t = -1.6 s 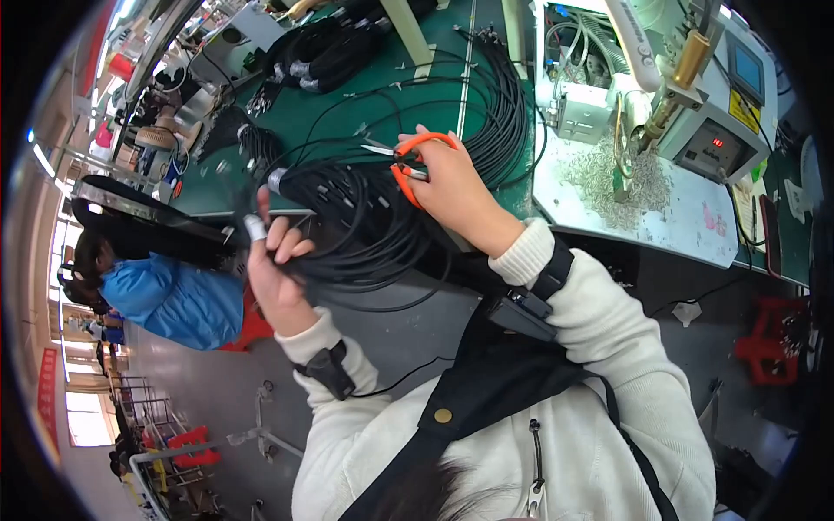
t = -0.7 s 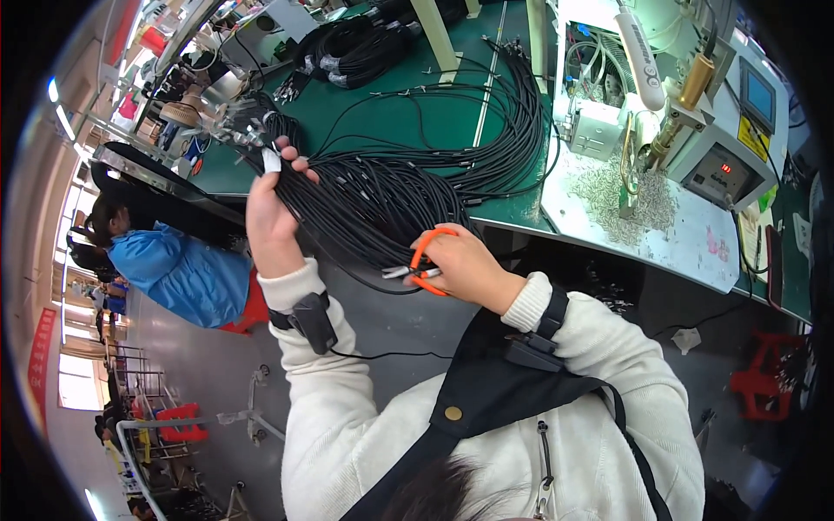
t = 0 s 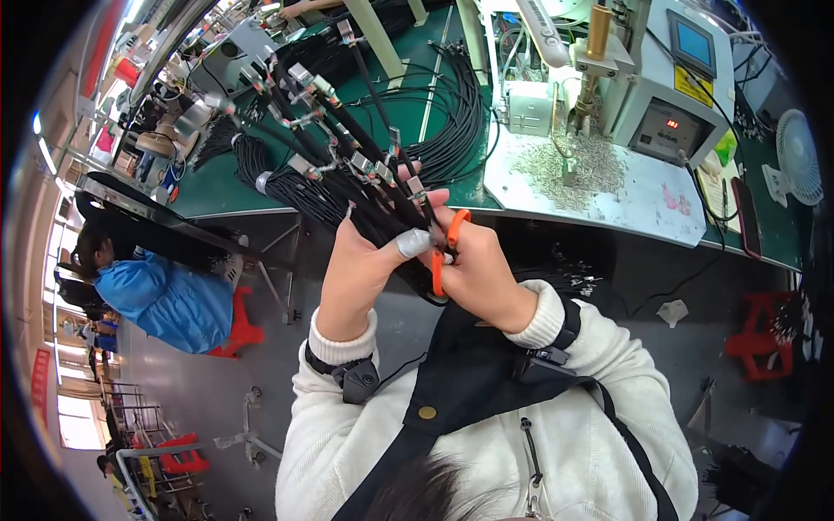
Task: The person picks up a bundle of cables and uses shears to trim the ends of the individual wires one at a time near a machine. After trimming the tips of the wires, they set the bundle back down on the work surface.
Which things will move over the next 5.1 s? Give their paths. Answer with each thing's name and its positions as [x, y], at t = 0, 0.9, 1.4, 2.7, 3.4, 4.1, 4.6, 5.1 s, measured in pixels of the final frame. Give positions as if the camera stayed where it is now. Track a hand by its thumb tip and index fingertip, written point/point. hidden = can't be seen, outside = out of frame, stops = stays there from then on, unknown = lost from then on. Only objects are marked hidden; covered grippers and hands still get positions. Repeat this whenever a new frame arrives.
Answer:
orange-handled shears: [443, 245] [471, 238] [461, 253] [478, 274] [559, 267] [670, 269] [675, 329] [650, 304]
bundle of black cables with metal connectors: [375, 208] [404, 201] [399, 219] [393, 219] [417, 243] [519, 274] [601, 308] [547, 271]
left hand: [428, 224]/[409, 168] [367, 204]/[375, 186] [444, 234]/[432, 209] [429, 216]/[424, 194] [451, 278]/[460, 264] [538, 301]/[552, 288] [587, 307]/[617, 295] [534, 276]/[551, 261]
right hand: [420, 250]/[418, 226] [438, 224]/[442, 242] [442, 255]/[446, 248] [460, 277]/[459, 267] [538, 263]/[534, 252] [619, 277]/[606, 246] [668, 345]/[646, 272] [624, 307]/[631, 252]

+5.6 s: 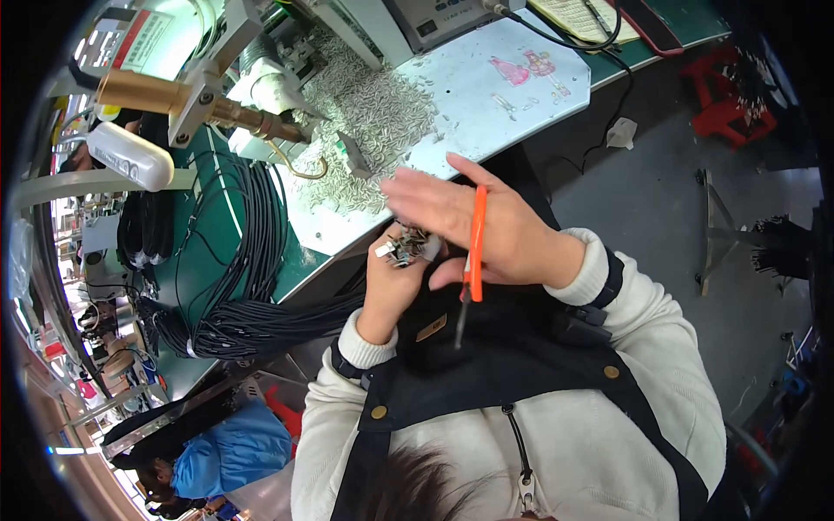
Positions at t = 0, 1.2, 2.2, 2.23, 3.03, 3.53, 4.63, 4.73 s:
orange-handled shears: [476, 254] [420, 224] [411, 245] [411, 245] [399, 244] [385, 140] [364, 122] [364, 123]
bundle of black cables with metal connectors: [409, 246] [331, 246] [340, 270] [341, 272] [314, 246] hidden [298, 177] [297, 178]
left hand: [430, 245]/[429, 225] [372, 247]/[360, 231] [380, 248]/[362, 236] [380, 247]/[363, 235] [353, 236]/[347, 222] unknown
right hand: [429, 293]/[386, 225] [376, 242]/[384, 237] [391, 234]/[386, 224] [392, 233]/[388, 223] [391, 265]/[422, 249] [360, 156]/[378, 160] [341, 135]/[363, 145] [341, 137]/[363, 145]

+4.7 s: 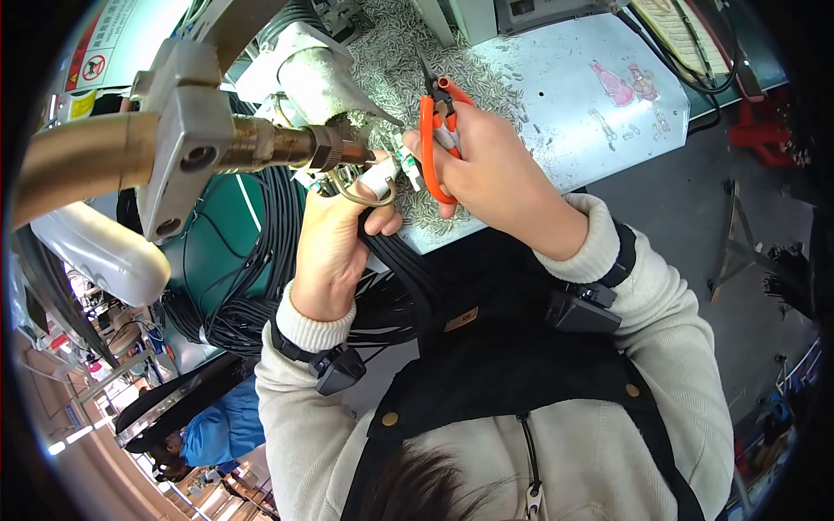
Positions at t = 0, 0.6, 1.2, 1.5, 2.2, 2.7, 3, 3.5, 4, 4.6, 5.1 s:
orange-handled shears: [434, 122] [433, 128] [491, 156] [480, 210] [467, 228] [480, 313] [487, 310] [475, 306] [498, 296] [446, 257] [437, 120]
bundle of black cables with metal connectors: [339, 185] [395, 257] [338, 236] [389, 262] [362, 283] [361, 274] [367, 277] [376, 298] [365, 288] [341, 257] [338, 180]
left hand: [373, 171]/[383, 159] [378, 176]/[377, 168] [386, 222]/[385, 201] [445, 264]/[434, 242] [417, 270]/[401, 257] [413, 273]/[406, 256] [419, 278]/[413, 261] [430, 277]/[412, 261] [419, 275]/[400, 256] [390, 247]/[385, 229] [377, 168]/[380, 154]
right hand: [404, 141]/[429, 149] [405, 150]/[421, 156] [456, 174]/[477, 163] [446, 224]/[461, 219] [425, 263]/[442, 289] [458, 267]/[421, 255] [461, 270]/[430, 256] [467, 263]/[449, 257] [450, 270]/[441, 258] [435, 273]/[458, 258] [414, 149]/[432, 152]

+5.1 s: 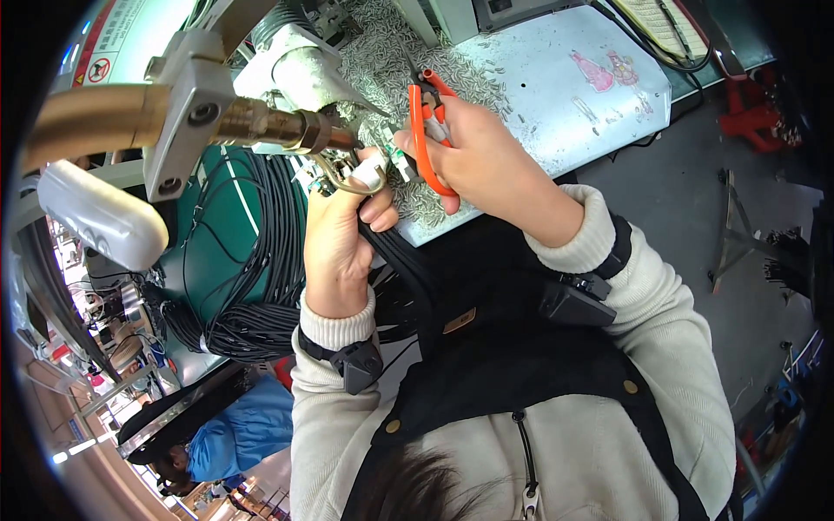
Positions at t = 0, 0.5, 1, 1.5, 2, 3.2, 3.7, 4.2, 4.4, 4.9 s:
orange-handled shears: [424, 115] [424, 121] [459, 139] [457, 196] [457, 292] [465, 230] [447, 243] [422, 113] [421, 114] [429, 127]
bundle of black cables with metal connectors: [331, 177] [333, 185] [327, 213] [360, 272] [349, 260] [346, 264] [343, 240] [327, 176] stops
left hand: [368, 164]/[371, 152] [369, 171]/[368, 158] [374, 198]/[376, 181] [403, 249]/[387, 236] [406, 254]/[395, 237] [398, 256]/[394, 240] [389, 227]/[388, 214] [369, 163]/[371, 157] [366, 168]/[368, 160] [372, 183]/[372, 164]
right hand: [402, 143]/[420, 146] [399, 148]/[411, 149] [419, 163]/[425, 160] [420, 228]/[441, 235] [450, 250]/[426, 238] [431, 256]/[445, 232] [436, 261]/[457, 248] [407, 141]/[413, 141] [408, 144]/[409, 143] [405, 150]/[414, 150]

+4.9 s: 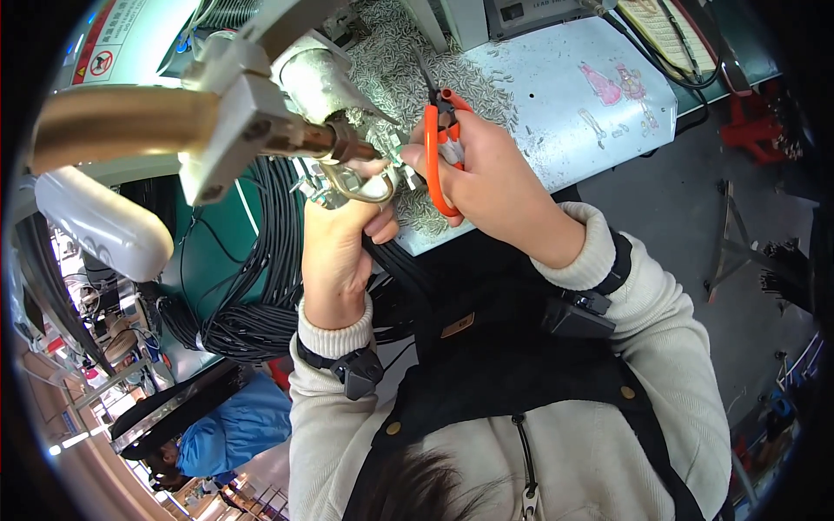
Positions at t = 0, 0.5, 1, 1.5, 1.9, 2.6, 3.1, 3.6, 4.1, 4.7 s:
orange-handled shears: [437, 133] [446, 265] [461, 207] [492, 260] [495, 238] [471, 308] [455, 297] [478, 262] [458, 255] [426, 117]
bundle of black cables with metal connectors: [331, 185] [384, 283] [385, 286] [374, 284] [400, 284] [375, 277] [373, 284] [358, 282] [342, 253] [333, 177]
left hand: [377, 187]/[377, 168] [426, 272]/[413, 238] [431, 268]/[412, 249] [434, 271]/[384, 246] [449, 291]/[424, 260] [426, 282]/[409, 260] [422, 270]/[403, 251] [411, 278]/[401, 254] [390, 250]/[386, 229] [371, 170]/[378, 162]
right hand: [412, 156]/[421, 156] [427, 240]/[436, 220] [442, 262]/[452, 268] [459, 257]/[460, 222] [446, 259]/[454, 249] [446, 272]/[445, 255] [447, 264]/[442, 253] [444, 272]/[464, 252] [445, 267]/[465, 257] [406, 148]/[425, 148]

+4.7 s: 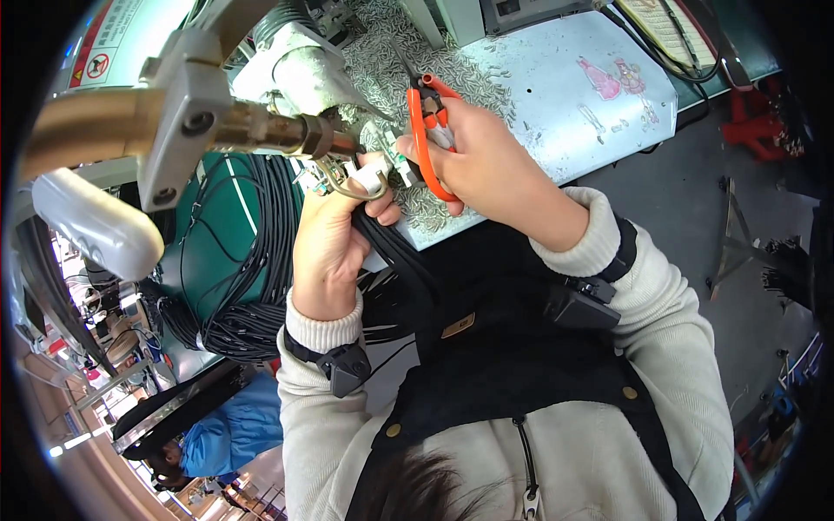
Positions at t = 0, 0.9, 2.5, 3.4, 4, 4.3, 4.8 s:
orange-handled shears: [421, 115] [444, 150] [464, 253] [470, 253] [475, 289] [460, 285] [463, 259]
bundle of black cables with metal connectors: [328, 177] [331, 210] [369, 268] [363, 281] [368, 285] [395, 300] [356, 281]
left hand: [366, 169]/[373, 161] [375, 202]/[381, 184] [416, 268]/[405, 245] [407, 259]/[396, 249] [418, 267]/[405, 245] [424, 261]/[412, 249] [402, 261]/[395, 243]
right hand: [401, 147]/[420, 146] [412, 176]/[421, 175] [430, 249]/[450, 245] [435, 273]/[434, 265] [454, 248]/[434, 245] [446, 255]/[451, 240] [443, 285]/[466, 260]

